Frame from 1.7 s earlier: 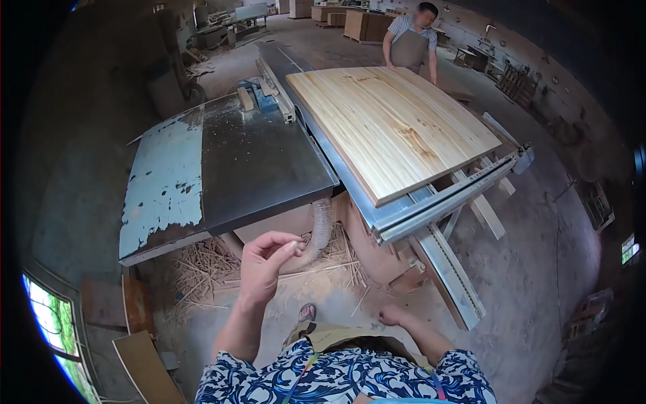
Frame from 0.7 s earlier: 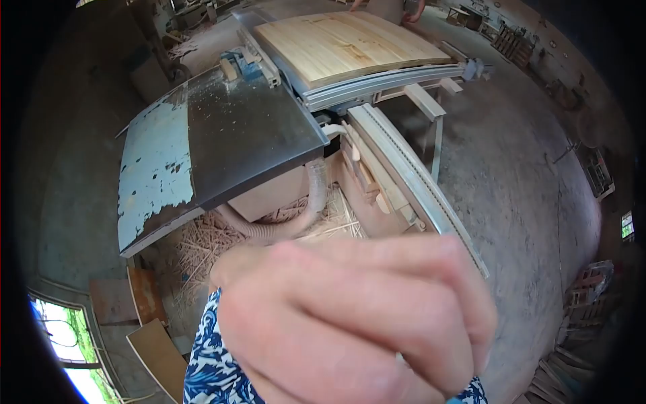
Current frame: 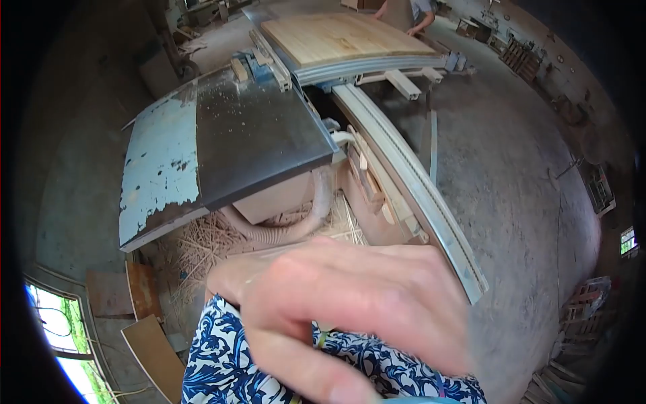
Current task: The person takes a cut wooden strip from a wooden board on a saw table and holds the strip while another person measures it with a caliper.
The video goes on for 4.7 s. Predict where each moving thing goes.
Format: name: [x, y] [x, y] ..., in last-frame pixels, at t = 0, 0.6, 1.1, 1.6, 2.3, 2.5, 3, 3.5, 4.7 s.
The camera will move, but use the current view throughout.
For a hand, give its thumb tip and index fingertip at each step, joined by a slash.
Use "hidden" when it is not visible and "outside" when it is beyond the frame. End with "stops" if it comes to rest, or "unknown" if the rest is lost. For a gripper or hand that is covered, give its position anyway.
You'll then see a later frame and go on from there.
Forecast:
left hand: outside/[447, 373] outside/[431, 401] outside/[395, 372] [283, 357]/[366, 336] [341, 236]/[345, 237] [325, 257]/[325, 258] [301, 251]/[300, 256] [312, 259]/[311, 263] [308, 244]/[306, 247]
right hand: [379, 302]/[383, 303] [381, 294]/[384, 294] [384, 292]/[387, 293] [378, 281]/[381, 281] [369, 327]/[372, 328] [366, 333]/[369, 333] [378, 323]/[380, 323] [396, 322]/[397, 321] [386, 309]/[389, 309]

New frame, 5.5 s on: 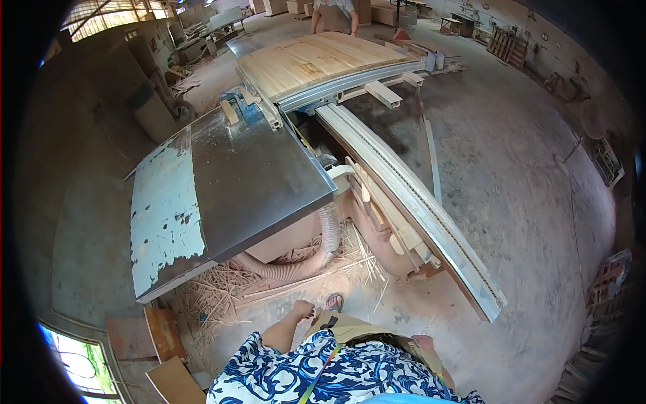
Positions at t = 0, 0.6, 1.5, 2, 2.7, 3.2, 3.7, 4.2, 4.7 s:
left hand: [319, 306]/[319, 310] [324, 304]/[323, 307] [351, 310]/[350, 312] [349, 312]/[347, 317] [324, 293]/[324, 298] [327, 252]/[326, 256] [296, 184]/[297, 173] [305, 155]/[307, 139] [310, 167]/[311, 153]
right hand: [421, 339]/[418, 337] [417, 346]/[417, 346] [425, 372]/[426, 373] [435, 361]/[437, 360] [420, 337]/[419, 339] [411, 326]/[411, 328] [405, 330]/[408, 330] [387, 303]/[386, 307] [326, 188]/[323, 195]

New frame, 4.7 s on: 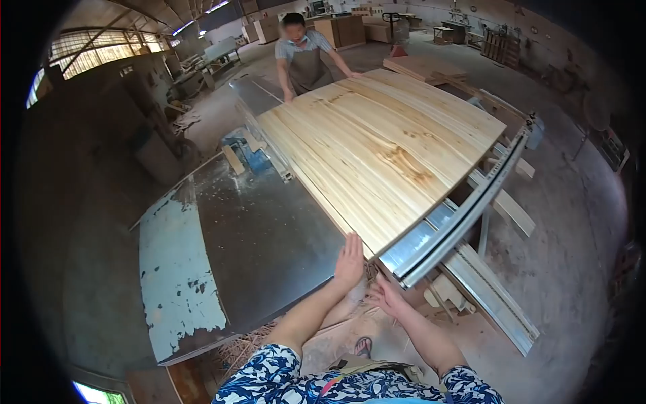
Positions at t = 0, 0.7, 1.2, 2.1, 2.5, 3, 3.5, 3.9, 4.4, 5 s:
long thin wooden strip: [306, 182] [291, 172] [287, 165] [292, 172] [283, 160] [255, 163] [242, 151] [270, 147] [287, 158] [282, 152]
left hand: [363, 256]/[362, 237] [354, 258]/[353, 233] [343, 253]/[348, 228] [303, 173]/[307, 182] [287, 153]/[293, 159] [253, 147]/[258, 154] [240, 133]/[244, 140] [263, 129]/[268, 137] [284, 142]/[285, 152] [276, 156]/[275, 165]
right hand: [385, 280]/[380, 287] [364, 248]/[361, 249] [360, 245]/[356, 247] [372, 255]/[368, 257] [387, 291]/[384, 295] [364, 292]/[365, 295] [288, 291]/[293, 292] [288, 327]/[293, 324] [288, 363]/[295, 357] [277, 301]/[280, 306]

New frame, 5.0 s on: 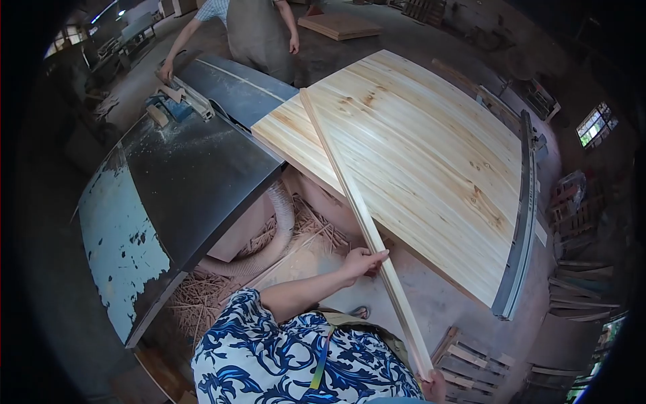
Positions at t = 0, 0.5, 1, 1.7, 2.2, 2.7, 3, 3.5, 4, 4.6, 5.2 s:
long thin wooden strip: [365, 222] [363, 202] [356, 191] [356, 185] [358, 187] [368, 186] [368, 186] [366, 177] [371, 171] stops
left hand: [388, 250]/[383, 258] [375, 221]/[374, 228] [380, 267]/[376, 272] [377, 257]/[375, 261] [378, 256]/[376, 262] [382, 259]/[380, 261] [384, 265]/[381, 267] [377, 257]/[374, 256] [351, 265]/[351, 268] [345, 268]/[344, 272] [347, 267]/[346, 272]
right hand: [444, 374]/[434, 372] [411, 344]/[410, 343] [389, 305]/[385, 306] [385, 296]/[379, 295] [386, 296]/[381, 296] [388, 285]/[384, 289] [389, 290]/[384, 293] [384, 280]/[379, 280] [386, 267]/[381, 271] stops

